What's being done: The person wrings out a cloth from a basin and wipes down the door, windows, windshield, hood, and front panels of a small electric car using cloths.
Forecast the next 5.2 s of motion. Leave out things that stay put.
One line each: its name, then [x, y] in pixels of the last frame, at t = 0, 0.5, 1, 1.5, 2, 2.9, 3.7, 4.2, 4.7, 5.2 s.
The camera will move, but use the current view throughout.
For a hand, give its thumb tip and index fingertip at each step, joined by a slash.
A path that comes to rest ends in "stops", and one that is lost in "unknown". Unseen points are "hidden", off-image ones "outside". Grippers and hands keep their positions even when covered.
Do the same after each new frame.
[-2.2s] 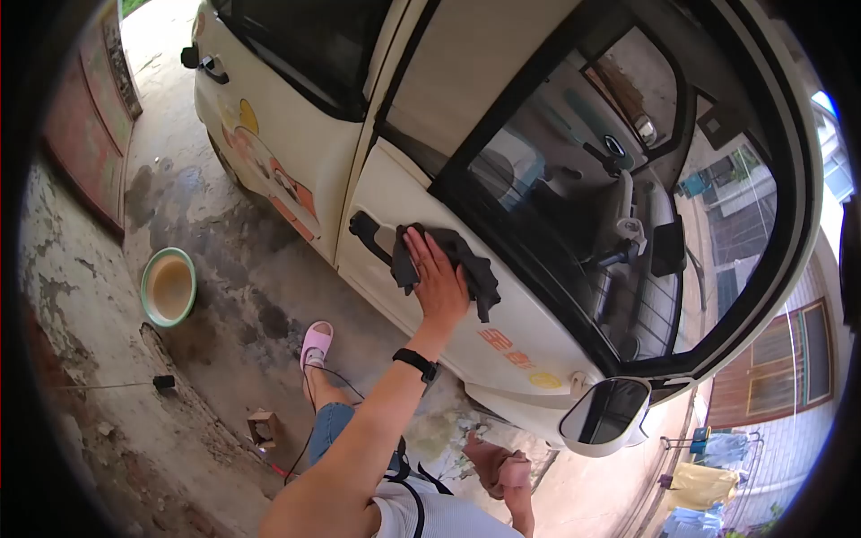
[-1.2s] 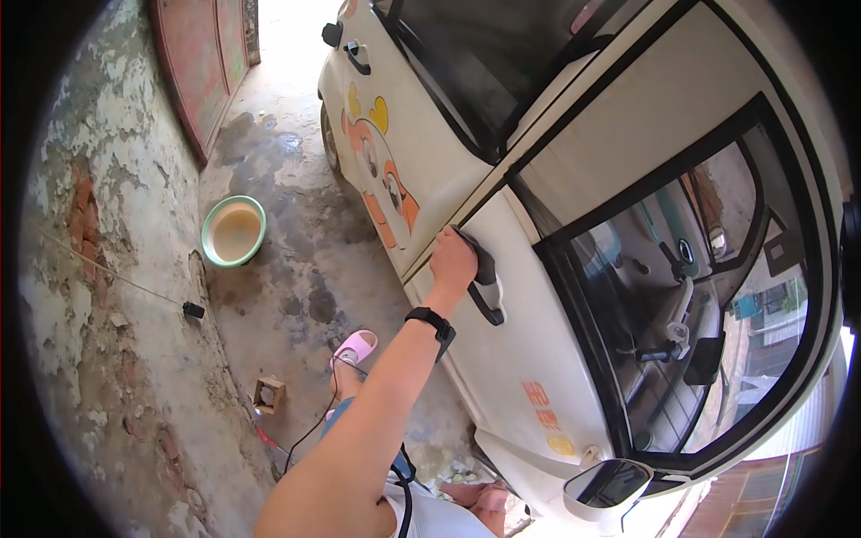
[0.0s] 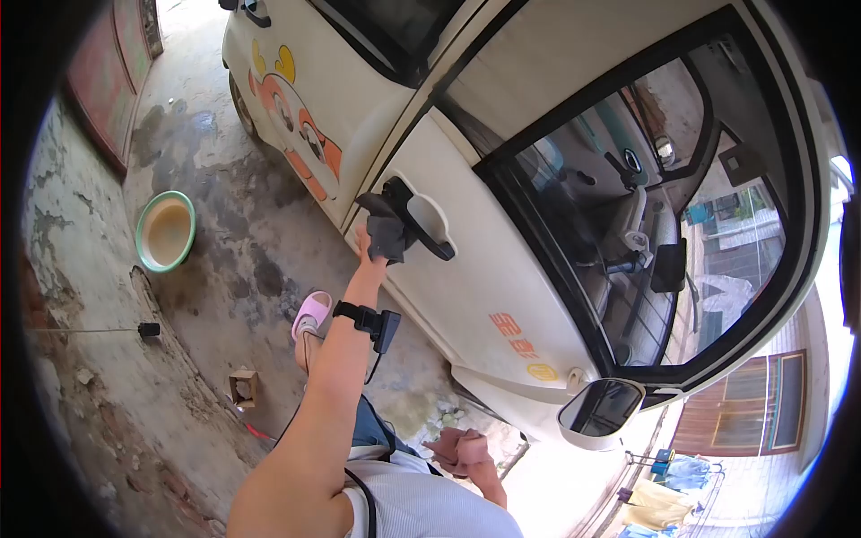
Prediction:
dark gray cloth: [386, 230] [408, 217] [396, 246] [408, 246] [383, 218] [525, 331] [558, 318] [738, 436] [733, 346] [791, 275]
pink cloth: [456, 449] [462, 449] [478, 253] [470, 226] [476, 252] [600, 461] [666, 364] [675, 363] [660, 390] [661, 426]
left hand: [383, 208]/[395, 207] [392, 183]/[412, 205] [399, 222]/[408, 218] [408, 231]/[427, 221] [402, 217]/[413, 216] [512, 380]/[525, 369] [539, 391]/[535, 330] [729, 466]/[758, 435] [699, 367]/[726, 349] [776, 292]/[781, 269]
right hand: [440, 457]/[453, 441] [450, 456]/[455, 446] [463, 262]/[471, 249] [457, 240]/[459, 224] [468, 273]/[469, 255] [611, 469]/[612, 466] [671, 360]/[668, 351] [676, 360]/[677, 349] [660, 392]/[653, 383] [674, 426]/[671, 412]

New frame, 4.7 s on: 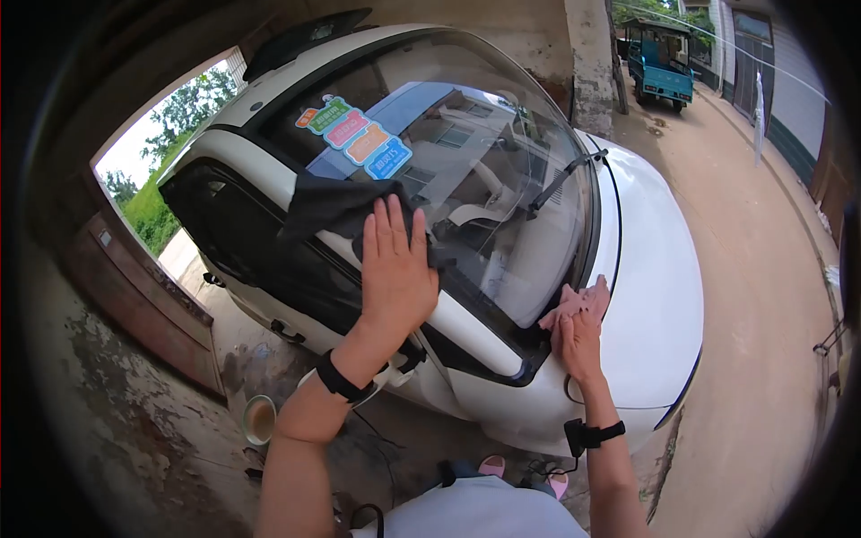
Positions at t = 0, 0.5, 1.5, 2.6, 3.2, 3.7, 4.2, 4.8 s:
dark gray cloth: [347, 218] [267, 143] [399, 149] [514, 268] [334, 63] [494, 166] [424, 132] [511, 237]
pink cloth: [576, 309] [657, 347] hidden [634, 338] [637, 343] [636, 337] [638, 338] [604, 364]
left hand: [428, 260]/[418, 207] [283, 161]/[275, 152] [400, 187]/[385, 191] [505, 324]/[536, 294] [367, 80]/[343, 59] [508, 184]/[511, 153] [444, 166]/[433, 128] [501, 297]/[517, 265]
right hand: [565, 313]/[558, 309] [682, 326]/[670, 310] unknown

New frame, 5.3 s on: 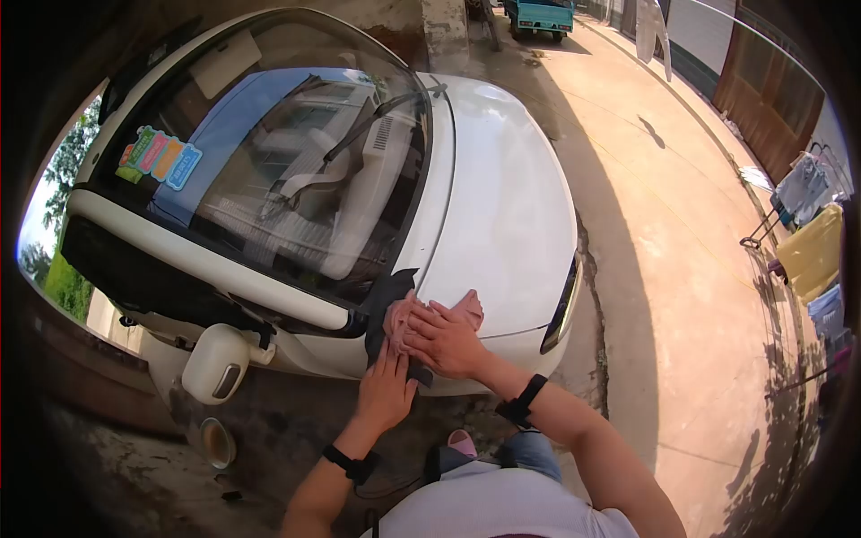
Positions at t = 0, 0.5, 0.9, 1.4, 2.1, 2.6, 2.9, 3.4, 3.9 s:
dark gray cloth: [387, 312] [395, 316] [449, 272] [379, 328] [397, 328] [398, 314] [496, 246] [500, 289] [500, 288]
pink cloth: [428, 320] [495, 194] [491, 207] [475, 283] [489, 315] [533, 180] [536, 237] [504, 227] [485, 117]
left hand: [413, 380]/[406, 343] [414, 331]/[380, 309] [469, 291]/[454, 264] [408, 337]/[382, 320] [439, 336]/[410, 312] [430, 320]/[403, 297] [542, 268]/[519, 248] [517, 280]/[493, 281] [521, 277]/[494, 281]
right hand: [413, 349]/[405, 333] [501, 164]/[495, 163] [492, 196]/[483, 183] [476, 279]/[458, 268] [498, 333]/[484, 322] [531, 180]/[528, 169] [542, 240]/[531, 233] [517, 242]/[501, 234] [480, 117]/[478, 112]

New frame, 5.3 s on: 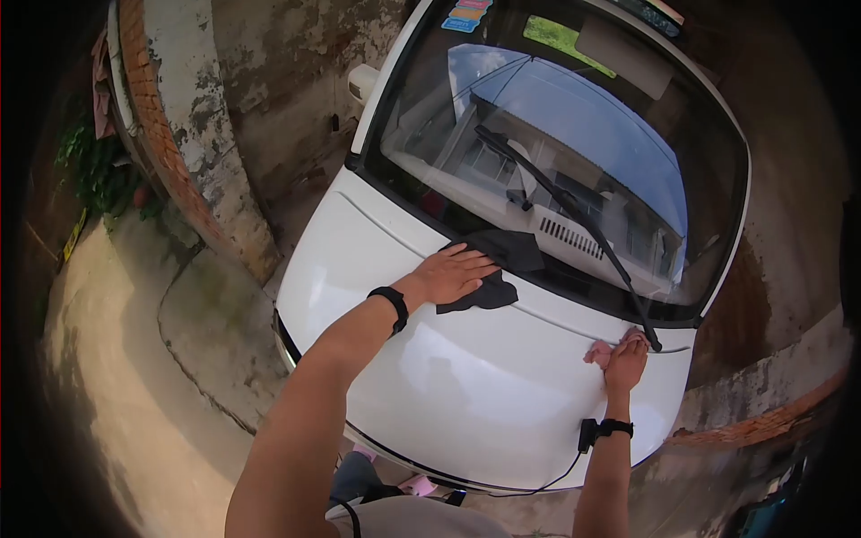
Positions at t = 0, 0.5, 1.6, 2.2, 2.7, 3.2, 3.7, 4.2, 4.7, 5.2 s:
dark gray cloth: [490, 266] [367, 178] [500, 322] [517, 321] [513, 435] [462, 407] [488, 420] [639, 423] [605, 335] [587, 316]
pink cloth: [619, 348] [567, 310] [537, 350] [529, 437] [563, 432] [606, 421] [660, 424] [662, 416] [647, 323] [676, 329]
left hand: [480, 280]/[494, 263] [372, 189]/[359, 169] [491, 383]/[509, 350] [529, 349]/[535, 317] [495, 465]/[520, 448] [461, 441]/[471, 410] [502, 437]/[501, 410] [631, 457]/[644, 436] [608, 345]/[611, 319] [596, 332]/[588, 306]
right hand: [623, 339]/[631, 334] [564, 299]/[576, 303] [534, 361]/[543, 342] [527, 443]/[537, 428] [538, 442]/[551, 428] [596, 422]/[608, 412] [672, 413]/[664, 417] [662, 426]/[663, 414] [645, 340]/[639, 325] [677, 341]/[672, 333]

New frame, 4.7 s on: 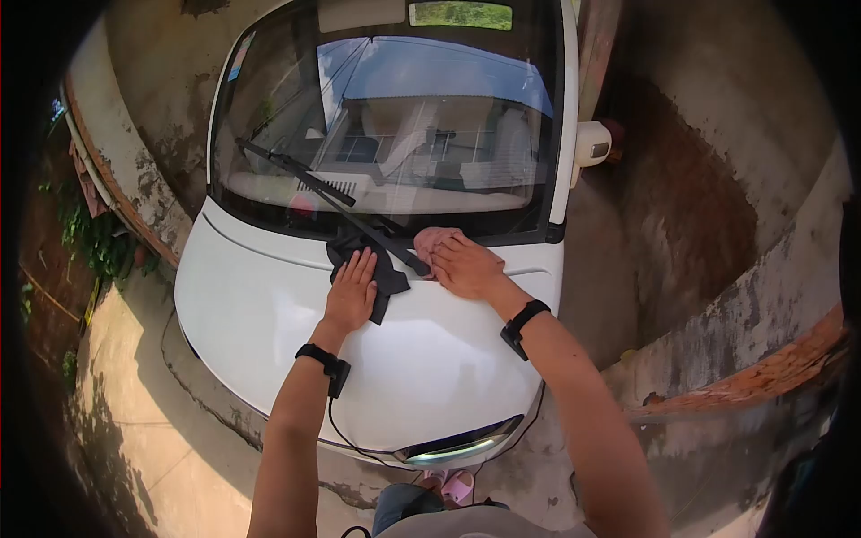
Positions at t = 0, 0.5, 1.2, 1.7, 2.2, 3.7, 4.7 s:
dark gray cloth: [366, 269] [341, 253] [342, 323] [426, 360] [409, 376] [431, 399] [427, 399]
pink cloth: [439, 247] [515, 250] [523, 94] [478, 200] [427, 220] [446, 38] [445, 107]
left hand: [374, 280]/[373, 251] [359, 268]/[345, 243] [361, 342]/[341, 317] [465, 392]/[462, 359] [462, 376]/[416, 361] [474, 388]/[438, 382] [480, 389]/[443, 383]
right hand: [436, 268]/[432, 253] [521, 267]/[515, 258] [517, 101]/[518, 87] [489, 210]/[480, 200] [425, 244]/[417, 234] [446, 52]/[434, 41] [456, 105]/[437, 103]

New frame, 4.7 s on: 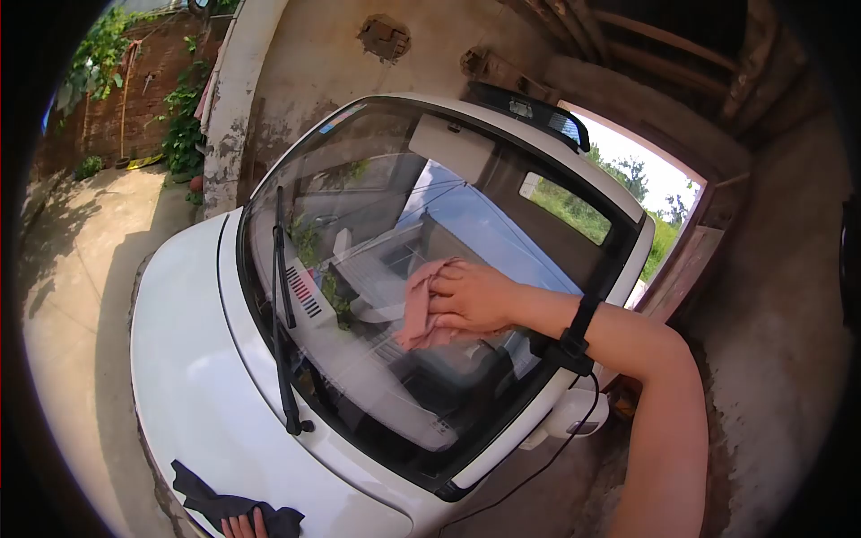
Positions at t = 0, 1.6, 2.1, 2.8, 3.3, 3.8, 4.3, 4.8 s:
dark gray cloth: [231, 507] hidden hidden [242, 499] [250, 511] outside [207, 459] [182, 411]
pink cloth: [433, 305] hidden hidden [601, 305] [407, 517] [364, 510] [240, 417] [229, 371]

